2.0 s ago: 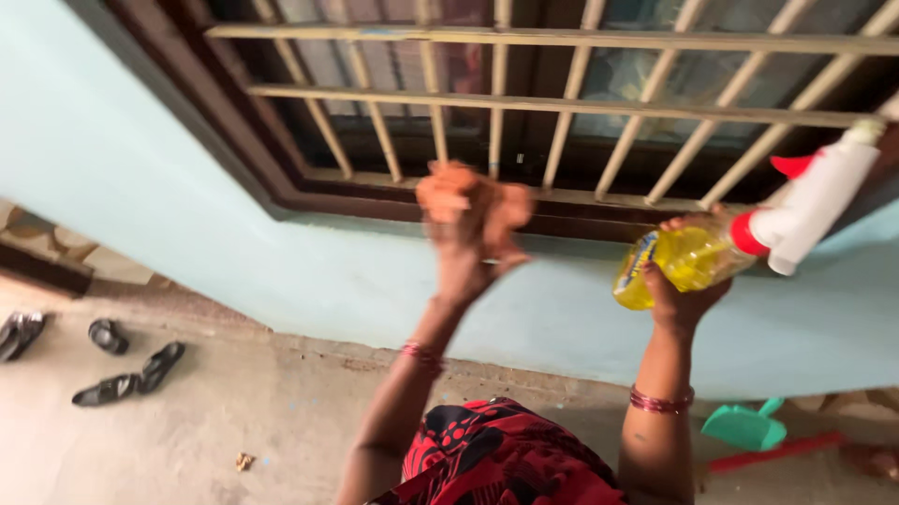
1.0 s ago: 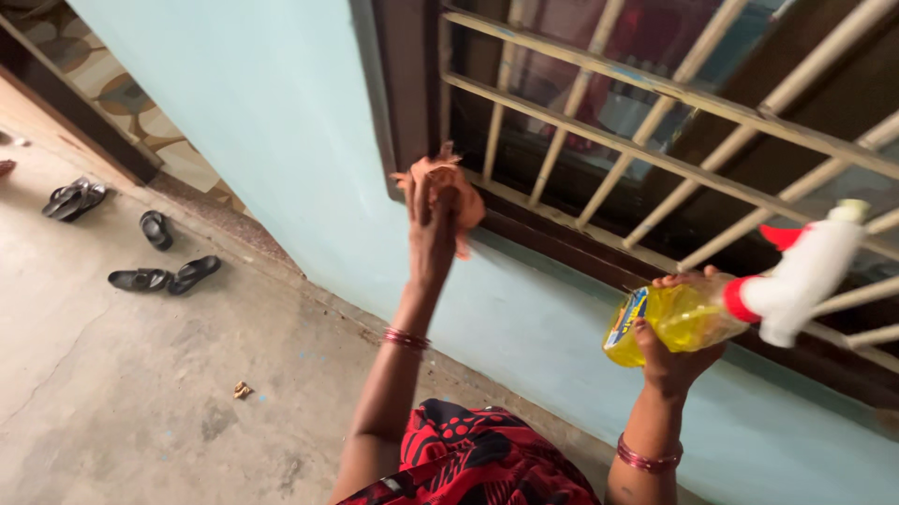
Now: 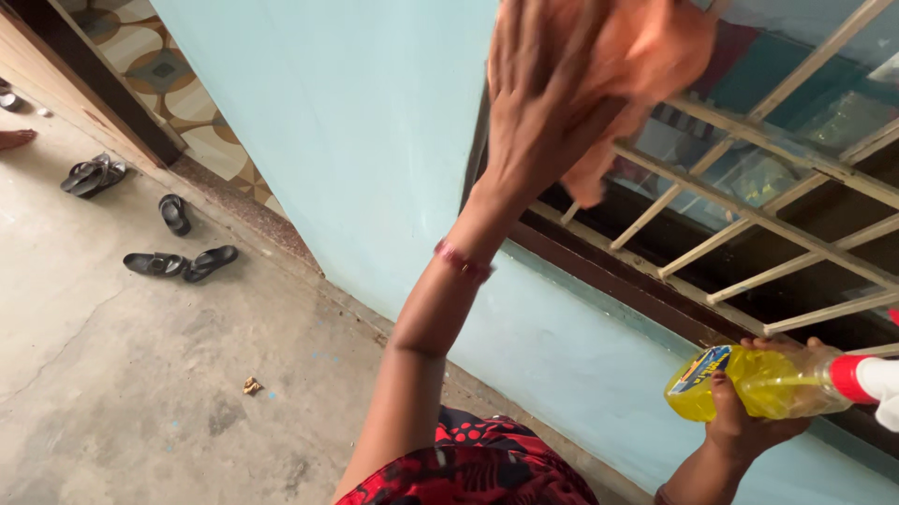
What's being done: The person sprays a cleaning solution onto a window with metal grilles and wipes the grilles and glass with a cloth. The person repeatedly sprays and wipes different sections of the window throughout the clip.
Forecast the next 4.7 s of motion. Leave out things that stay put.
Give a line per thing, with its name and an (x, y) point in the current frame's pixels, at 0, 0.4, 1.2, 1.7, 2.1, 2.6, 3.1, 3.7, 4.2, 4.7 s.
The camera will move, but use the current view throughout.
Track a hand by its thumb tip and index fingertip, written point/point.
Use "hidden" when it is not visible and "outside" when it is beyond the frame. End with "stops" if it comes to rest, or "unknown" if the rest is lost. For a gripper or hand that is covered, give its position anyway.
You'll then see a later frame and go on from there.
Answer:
orange cloth: (632, 70) (564, 135) (594, 84) (543, 190) (555, 94) (540, 159) (594, 89) (533, 227) (617, 144) (600, 235)
spray bottle of yellow cleaner: (794, 382) (784, 379) (781, 385) (802, 398) (790, 396) (766, 389) (806, 402) (818, 400) (813, 411) (803, 408)
left hand: (610, 96)/(584, 21) (563, 156)/(547, 112) (582, 91)/(596, 49) (524, 198)/(532, 173) (558, 130)/(523, 83) (519, 177)/(529, 156) (559, 97)/(551, 69) (506, 238)/(528, 218) (598, 151)/(630, 103) (588, 253)/(621, 227)
right hand: (726, 370)/(818, 345) (720, 366)/(813, 345) (717, 373)/(815, 352) (733, 374)/(828, 356) (723, 379)/(818, 361) (705, 377)/(794, 354) (740, 378)/(839, 366) (746, 378)/(840, 361) (737, 386)/(829, 370) (730, 383)/(816, 366)

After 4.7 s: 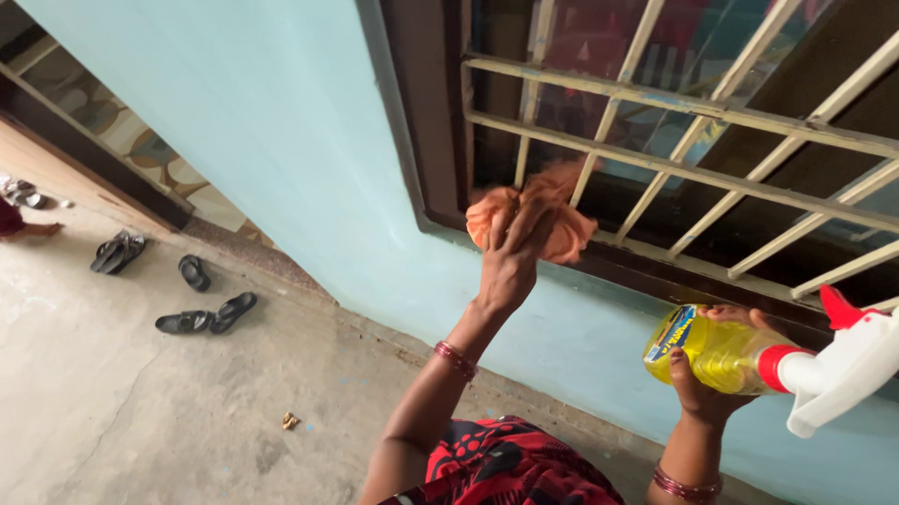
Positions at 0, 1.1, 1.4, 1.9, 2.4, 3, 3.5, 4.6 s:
orange cloth: (537, 222) (698, 245) (808, 174) (751, 202) (857, 283) (800, 255) outside outside
spray bottle of yellow cleaner: (753, 362) (801, 370) (829, 380) (815, 390) (866, 406) (888, 419) outside outside
left hand: (530, 241)/(554, 210) (652, 276)/(692, 263) (818, 229)/(873, 178) (710, 248)/(762, 232) (791, 327)/(856, 307) (760, 304)/(809, 296) outside outside
right hand: (679, 348)/(763, 316) (711, 353)/(803, 329) (740, 362)/(834, 342) (733, 365)/(825, 346) (777, 379)/(880, 379) (795, 385)/outside (838, 411)/outside (850, 413)/outside

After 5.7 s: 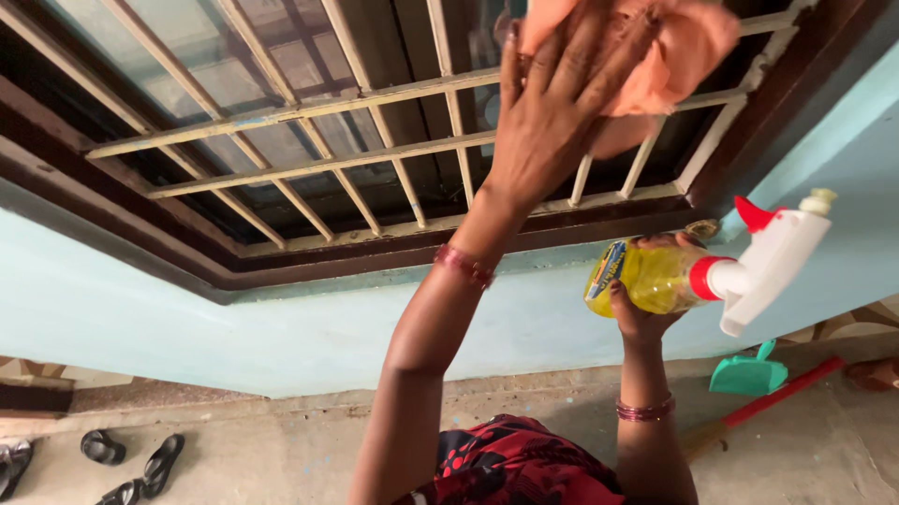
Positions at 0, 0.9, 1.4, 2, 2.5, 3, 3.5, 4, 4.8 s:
orange cloth: (639, 56) (549, 145) (547, 145) (519, 123) (537, 126) (436, 178) (447, 102) (452, 227) (395, 135)
spray bottle of yellow cleaner: (691, 278) (698, 272) (710, 287) (674, 236) (649, 212) (642, 219) (670, 250) (649, 227) (653, 217)
left hand: (618, 115)/(644, 43) (531, 181)/(553, 155) (526, 196)/(553, 159) (499, 162)/(488, 130) (522, 163)/(528, 136) (424, 195)/(392, 153) (432, 129)/(436, 105) (461, 252)/(467, 238) (392, 157)/(389, 124)
right hand: (613, 280)/(684, 239) (623, 282)/(695, 239) (636, 281)/(725, 248) (598, 250)/(668, 199) (589, 253)/(640, 187) (585, 253)/(636, 197) (607, 253)/(691, 212) (590, 249)/(653, 191) (592, 243)/(649, 185)

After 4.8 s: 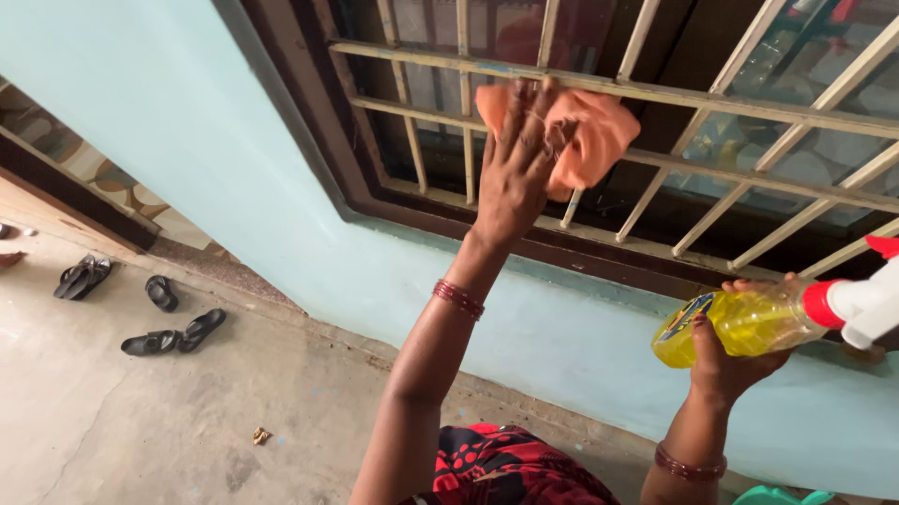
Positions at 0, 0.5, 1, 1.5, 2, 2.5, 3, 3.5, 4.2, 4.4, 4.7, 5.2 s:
orange cloth: (565, 132) (467, 97) (491, 151) (394, 16) (430, 172) (359, 77) (386, 210) (400, 116) (481, 77) (475, 91) (492, 201) (596, 96)
spray bottle of yellow cleaner: (780, 316) (660, 259) (640, 260) (630, 260) (622, 267) (575, 262) (581, 263) (604, 272) (616, 274) (638, 287) (623, 278) (688, 297)
left hand: (548, 150)/(569, 119) (502, 130)/(449, 88) (489, 193)/(497, 173) (412, 52)/(356, 4) (424, 188)/(421, 180) (360, 103)/(362, 94) (372, 221)/(370, 199) (401, 133)/(404, 109) (473, 112)/(472, 65) (482, 115)/(485, 104) (491, 228)/(494, 222) (586, 117)/(601, 100)
right hand: (702, 312)/(789, 284) (597, 288)/(656, 232) (580, 280)/(640, 232) (571, 277)/(633, 234) (567, 274)/(635, 237) (534, 280)/(587, 238) (538, 280)/(590, 241) (551, 279)/(614, 242) (560, 288)/(626, 252) (571, 288)/(638, 253) (562, 287)/(629, 250) (616, 298)/(691, 267)

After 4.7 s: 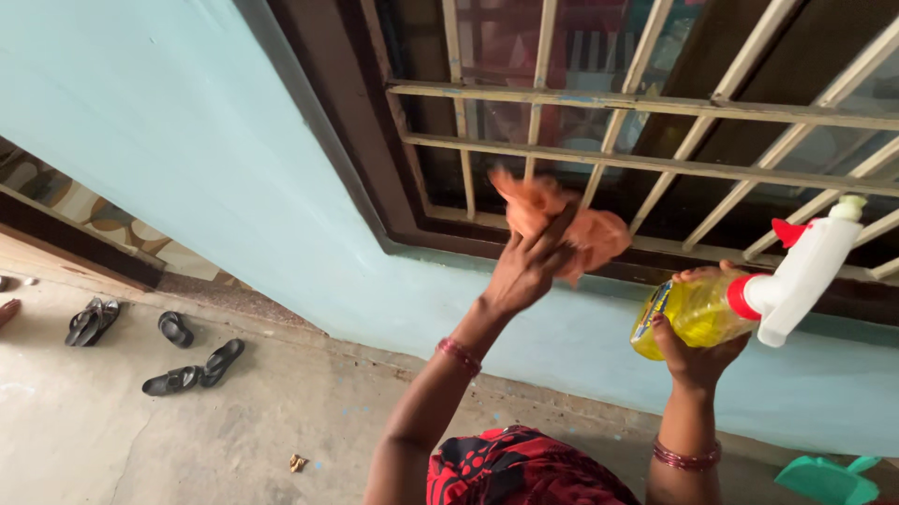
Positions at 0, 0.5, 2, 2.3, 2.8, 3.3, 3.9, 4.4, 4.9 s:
orange cloth: (562, 227) (698, 123) (430, 234) (397, 98) (429, 254) (457, 113) (635, 252) (704, 95) (632, 254)
spray bottle of yellow cleaner: (728, 302) (798, 315) (762, 318) (755, 327) (744, 323) (764, 319) (774, 323) (795, 348) (772, 344)
left hand: (564, 256)/(567, 249) (686, 144)/(704, 126) (430, 244)/(417, 218) (422, 111)/(356, 70) (436, 257)/(409, 233) (551, 125)/(514, 74) (622, 301)/(635, 271) (701, 162)/(747, 131) (625, 301)/(659, 280)
right hand: (660, 314)/(728, 271) (715, 320)/(794, 282) (711, 315)/(805, 272) (699, 324)/(792, 281) (694, 321)/(772, 281) (695, 321)/(785, 281) (704, 318)/(792, 288) (706, 337)/(791, 310) (696, 338)/(777, 304)

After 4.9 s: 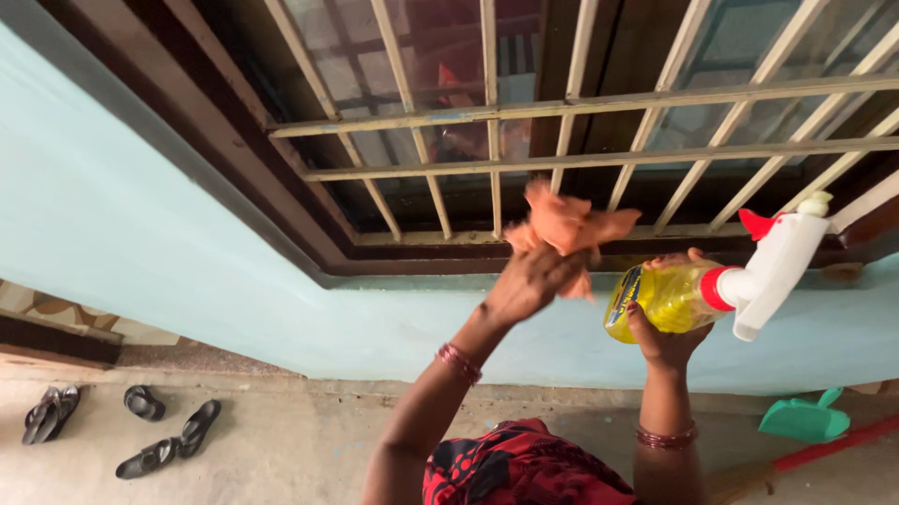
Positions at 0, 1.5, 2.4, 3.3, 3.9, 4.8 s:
orange cloth: (565, 231) (771, 118) (570, 263) (692, 194) (746, 212) (744, 133)
spray bottle of yellow cleaner: (700, 293) (705, 309) (707, 304) (694, 259) (694, 291) (669, 262)
left hand: (568, 277)/(592, 251) (749, 140)/(838, 84) (572, 302)/(589, 281) (683, 321)/(667, 234) (725, 327)/(703, 253) (685, 281)/(668, 238)
right hand: (632, 302)/(699, 255) (631, 311)/(700, 269) (635, 308)/(699, 260) (655, 276)/(699, 230) (684, 253)/(716, 228) (688, 187)/(708, 168)

